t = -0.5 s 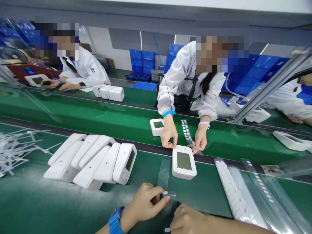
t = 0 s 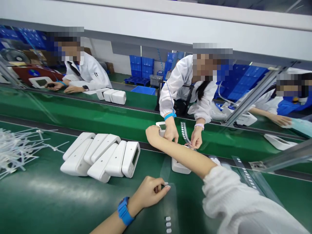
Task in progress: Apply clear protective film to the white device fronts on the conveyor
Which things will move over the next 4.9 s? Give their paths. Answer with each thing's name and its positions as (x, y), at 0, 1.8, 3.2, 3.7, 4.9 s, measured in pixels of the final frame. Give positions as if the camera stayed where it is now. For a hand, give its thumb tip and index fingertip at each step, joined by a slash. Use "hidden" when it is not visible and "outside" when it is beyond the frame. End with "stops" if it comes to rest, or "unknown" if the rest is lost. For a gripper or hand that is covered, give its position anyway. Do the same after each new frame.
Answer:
white device with display: (161, 128) (160, 128) (191, 229) (190, 226) (190, 226)
clear film strip with white tabs: (167, 193) (167, 200) outside outside outside
left hand: (169, 187)/(161, 195) (168, 191)/(163, 197) outside/(170, 223) outside outside
right hand: (147, 134)/(149, 131) (148, 135)/(150, 129) outside outside outside

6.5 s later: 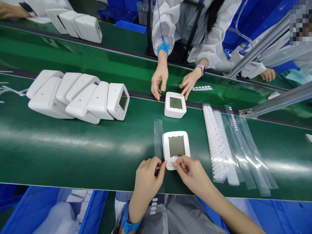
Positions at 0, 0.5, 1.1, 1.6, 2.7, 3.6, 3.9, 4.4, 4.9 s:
clear film strip with white tabs: (157, 162) (157, 162) (157, 162) (157, 162) (157, 163) (158, 163) (157, 161) (160, 167) (164, 170)
left hand: (164, 162)/(160, 171) (164, 162)/(160, 171) (164, 162)/(160, 171) (164, 162)/(160, 171) (163, 161)/(159, 170) (164, 161)/(160, 170) (161, 166)/(160, 161) (162, 172)/(162, 165) (165, 173)/(165, 169)
right hand: (174, 163)/(178, 170) (174, 162)/(177, 169) (174, 163)/(177, 169) (174, 162)/(177, 167) (179, 164)/(175, 166) (178, 161)/(176, 163) (175, 162)/(175, 163) (169, 173)/(163, 175) (172, 173)/(167, 177)

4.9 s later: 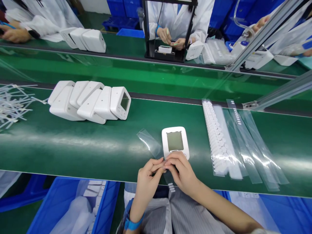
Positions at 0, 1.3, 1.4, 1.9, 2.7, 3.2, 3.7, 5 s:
white device with display: (175, 144) (175, 144) (175, 144) (175, 144) (175, 143) (175, 146) (173, 156) (157, 123)
clear film strip with white tabs: (162, 162) (157, 132) (157, 132) (157, 132) (157, 132) (158, 131) (161, 134) (124, 111)
left hand: (164, 166)/(164, 162) (178, 155)/(163, 141) (179, 155)/(163, 141) (178, 155)/(165, 140) (178, 154)/(164, 140) (165, 152)/(166, 140) (155, 143)/(165, 135) (132, 135)/(127, 113)
right hand: (169, 165)/(164, 168) (186, 152)/(187, 158) (186, 153)/(186, 158) (186, 153)/(187, 158) (186, 153)/(189, 156) (191, 144)/(184, 144) (183, 127)/(176, 127) (167, 115)/(176, 93)

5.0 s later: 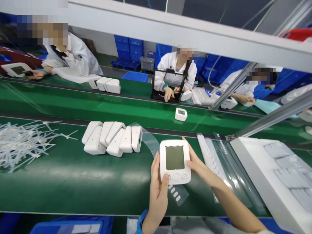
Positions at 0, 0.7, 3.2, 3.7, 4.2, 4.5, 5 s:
white device with display: (175, 162) (174, 164) hidden hidden hidden (286, 127) (286, 127)
white device with display: (137, 138) (137, 138) (137, 138) (135, 138) (164, 152) (180, 161) (187, 162)
clear film strip with white tabs: (156, 155) (163, 151) hidden (150, 189) (151, 187) (152, 187) (164, 174)
left hand: (163, 172)/(157, 155) (169, 167)/(162, 154) unknown
right hand: (185, 160)/(183, 140) (193, 173)/(189, 141) (169, 163)/(162, 154) (135, 150)/(133, 124) (165, 170)/(155, 138) (177, 180)/(166, 151) (202, 160)/(198, 162)

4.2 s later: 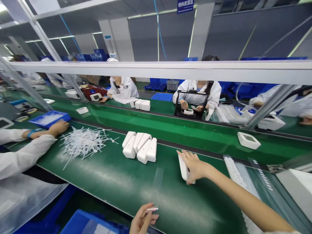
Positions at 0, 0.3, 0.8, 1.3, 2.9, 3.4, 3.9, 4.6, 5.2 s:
white device with display: (184, 167) (202, 180) (208, 182) (205, 175) (200, 172) stops
clear film strip with white tabs: (170, 199) (171, 198) (184, 191) (191, 164) (190, 169) (187, 165) (184, 162) (183, 165) (187, 168)
right hand: (185, 186)/(176, 151) (197, 200)/(187, 167) (227, 182)/(223, 186) (213, 176)/(212, 169) (198, 184)/(196, 186) unknown

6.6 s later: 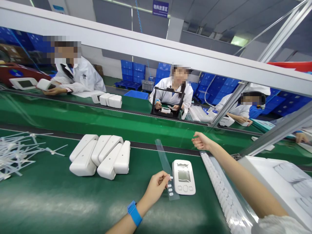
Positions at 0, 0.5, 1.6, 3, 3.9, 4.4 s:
clear film strip with white tabs: (167, 171) (167, 171) (170, 174) (171, 172) (171, 175) (171, 176)
left hand: (172, 175)/(170, 182) (171, 175)/(170, 182) (174, 180)/(172, 189) (175, 184)/(173, 193) (175, 185)/(173, 194) (176, 184)/(175, 195)
right hand: (193, 136)/(194, 139) (188, 164)/(191, 169) (178, 180)/(180, 186) (183, 185)/(187, 192) (182, 187)/(180, 191) (182, 189)/(179, 189)

